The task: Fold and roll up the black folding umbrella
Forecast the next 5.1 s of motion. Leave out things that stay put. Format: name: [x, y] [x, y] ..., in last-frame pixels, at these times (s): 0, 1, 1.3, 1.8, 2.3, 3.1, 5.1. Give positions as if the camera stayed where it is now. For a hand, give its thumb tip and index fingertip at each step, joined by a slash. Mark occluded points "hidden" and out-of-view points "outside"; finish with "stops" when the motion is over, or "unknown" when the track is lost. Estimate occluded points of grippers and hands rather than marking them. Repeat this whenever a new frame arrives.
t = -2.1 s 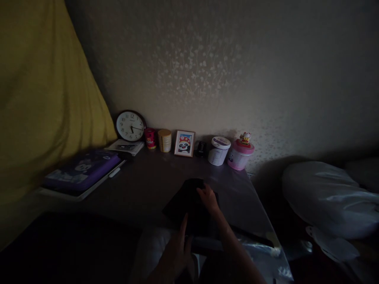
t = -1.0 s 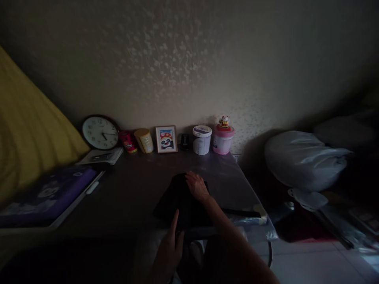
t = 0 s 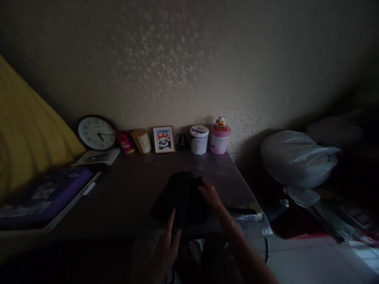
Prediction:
right hand: [199, 186]/[198, 185] [182, 188]/[181, 181] [179, 197]/[175, 195] [197, 181]/[193, 176] [199, 191]/[198, 183] [189, 184]/[187, 178] [184, 186]/[197, 178]

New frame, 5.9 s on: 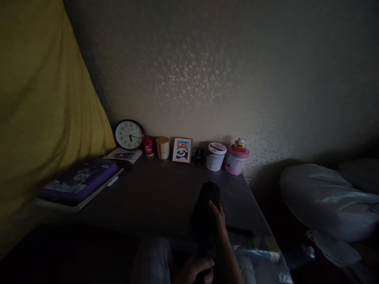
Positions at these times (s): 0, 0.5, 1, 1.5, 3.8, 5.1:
black folding umbrella: [204, 219] [203, 219] [205, 222] [207, 222] [208, 226] [208, 229]
left hand: [210, 257]/[211, 269] [206, 262]/[205, 246] [201, 269]/[196, 242] [210, 261]/[212, 267] [199, 272]/[195, 247] [212, 269]/[210, 281]
right hand: [212, 201]/[213, 199] [205, 205]/[212, 199] [205, 206]/[213, 203] [212, 208]/[210, 205] [206, 208]/[213, 209] [211, 209]/[209, 209]

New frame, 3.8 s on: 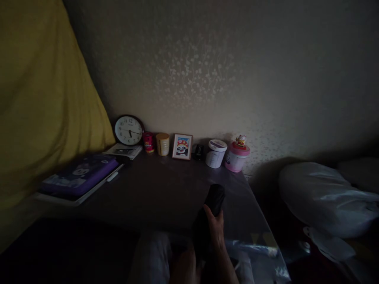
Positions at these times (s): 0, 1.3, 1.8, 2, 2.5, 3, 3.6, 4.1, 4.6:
black folding umbrella: [207, 222] [207, 225] [207, 224] [207, 225] [206, 225] [203, 221] [195, 219] [193, 213] [191, 214]
left hand: [198, 265]/[194, 242] [211, 263]/[209, 274] [201, 267]/[197, 247] [205, 262]/[207, 263] unknown
right hand: [206, 205]/[212, 205] [211, 206]/[209, 206] [208, 206]/[211, 206] [210, 205]/[209, 206] [208, 206]/[210, 206] [204, 206]/[206, 204] [215, 212]/[206, 211] [214, 226]/[210, 223] [225, 225]/[221, 213]

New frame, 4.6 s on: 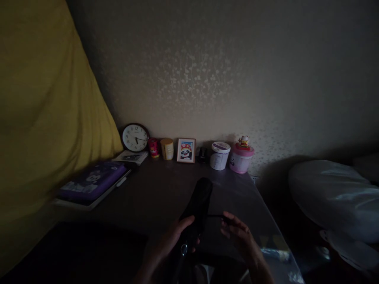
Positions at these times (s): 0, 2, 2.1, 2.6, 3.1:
black folding umbrella: [195, 216] [206, 221] [207, 222] [209, 221] [202, 219]
left hand: [190, 216]/[196, 227] [205, 241]/[199, 214] [208, 243]/[200, 215] [208, 246]/[201, 216] [206, 218]/[205, 216]
right hand: [231, 226]/[226, 214] [207, 213]/[216, 201] [208, 210]/[215, 202] [210, 200]/[217, 198] [223, 197]/[222, 196]

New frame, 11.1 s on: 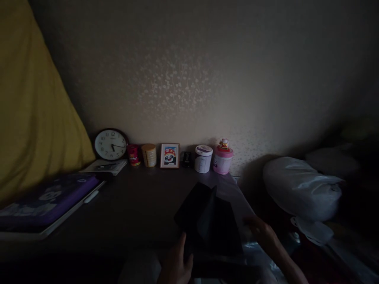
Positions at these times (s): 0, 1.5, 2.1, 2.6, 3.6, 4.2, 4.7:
right hand: [248, 224]/[242, 221] [194, 203]/[191, 205] [193, 206]/[189, 205] [198, 214]/[194, 209] [216, 193]/[212, 190] [242, 227]/[232, 219] [218, 204]/[212, 202]

